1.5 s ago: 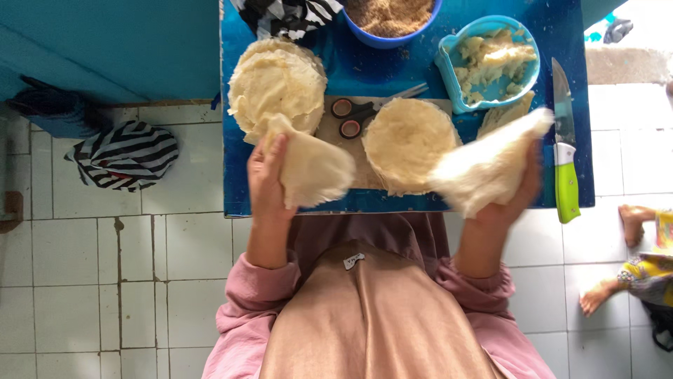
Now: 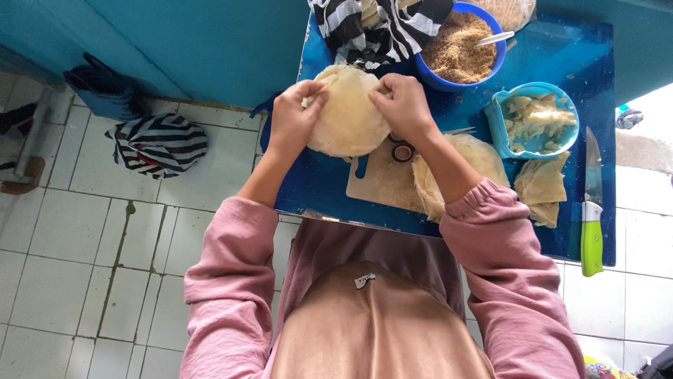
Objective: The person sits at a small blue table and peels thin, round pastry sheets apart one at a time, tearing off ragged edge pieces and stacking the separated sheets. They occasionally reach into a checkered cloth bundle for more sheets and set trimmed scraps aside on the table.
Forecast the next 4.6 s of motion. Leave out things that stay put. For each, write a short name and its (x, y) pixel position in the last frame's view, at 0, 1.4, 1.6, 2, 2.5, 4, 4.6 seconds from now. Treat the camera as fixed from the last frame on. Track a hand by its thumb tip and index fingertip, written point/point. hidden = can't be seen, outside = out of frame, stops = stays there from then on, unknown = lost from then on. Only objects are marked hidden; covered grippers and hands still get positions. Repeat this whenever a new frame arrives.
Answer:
thin round pastry sheet: (345, 109) (468, 182) (472, 180) (446, 180) (463, 175) (466, 187) (458, 181)
left hand: (326, 93)/(322, 88) (450, 185)/(455, 172) (444, 172)/(444, 166) (428, 155)/(427, 156) (454, 201)/(444, 176) (431, 193)/(433, 191) (434, 201)/(433, 197)
right hand: (369, 93)/(376, 95) (476, 185)/(473, 180) (490, 167)/(489, 162) (472, 175)/(465, 169) (475, 188)/(471, 163) (464, 197)/(468, 192) (457, 207)/(468, 196)

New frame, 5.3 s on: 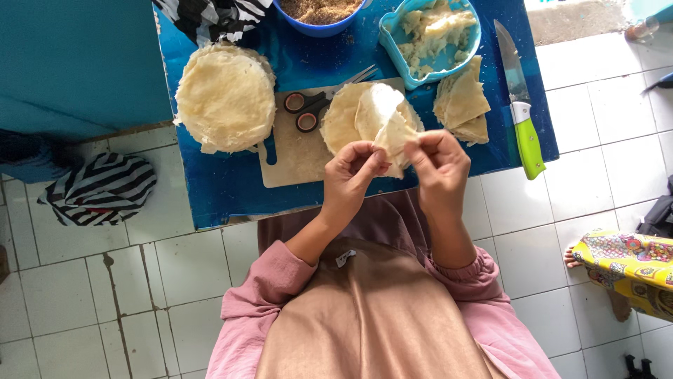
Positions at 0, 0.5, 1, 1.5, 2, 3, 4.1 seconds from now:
thin round pastry sheet: (387, 128) (360, 142) (352, 134) (357, 153) (356, 163) (364, 167) (341, 153)
left hand: (376, 156)/(379, 148) (379, 162)/(358, 115) (342, 140)/(347, 132) (341, 158)/(346, 150) (339, 146)/(337, 145) (362, 171)/(358, 159) (343, 169)/(341, 150)
right hand: (410, 143)/(415, 141) (385, 151)/(381, 142) (358, 132)/(376, 118) (368, 150)/(367, 143) (370, 150)/(369, 147) (372, 147)/(367, 138) (360, 159)/(363, 145)

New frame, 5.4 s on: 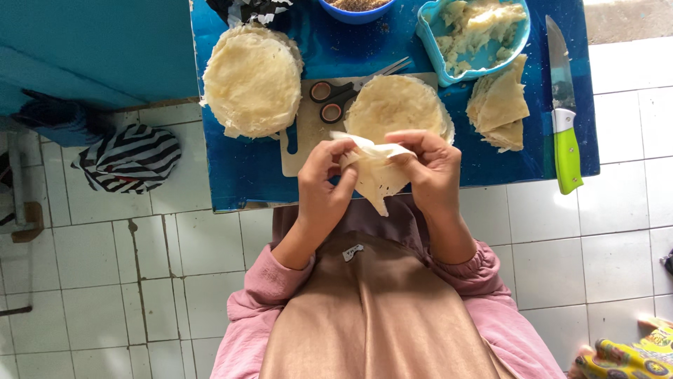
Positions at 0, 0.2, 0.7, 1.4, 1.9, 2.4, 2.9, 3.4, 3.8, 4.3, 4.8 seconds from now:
thin round pastry sheet: (376, 168) (371, 174) (371, 183) (372, 163) (362, 153) (361, 166) (360, 159) (366, 159) (387, 144) (407, 135) (447, 127)
thin round pastry sheet: hidden hidden hidden hidden hidden hidden hidden (341, 169) (335, 166) (329, 159) (299, 152)
left hand: (356, 161)/(354, 143) (368, 164)/(362, 143) (360, 161)/(358, 156) (348, 154)/(349, 148) (328, 150)/(331, 146) (350, 150)/(348, 145) (341, 148)/(338, 146) (331, 146)/(336, 143) (313, 146)/(321, 144) (300, 144)/(310, 141) (267, 139)/(275, 138)
right hand: (390, 152)/(386, 138) (381, 157)/(376, 153) (374, 164)/(374, 158) (405, 137)/(402, 134) (381, 140)/(384, 140) (376, 139)/(376, 132) (377, 132)/(374, 128) (388, 131)/(382, 125) (417, 119)/(404, 109) (444, 110)/(433, 99) (485, 107)/(475, 95)

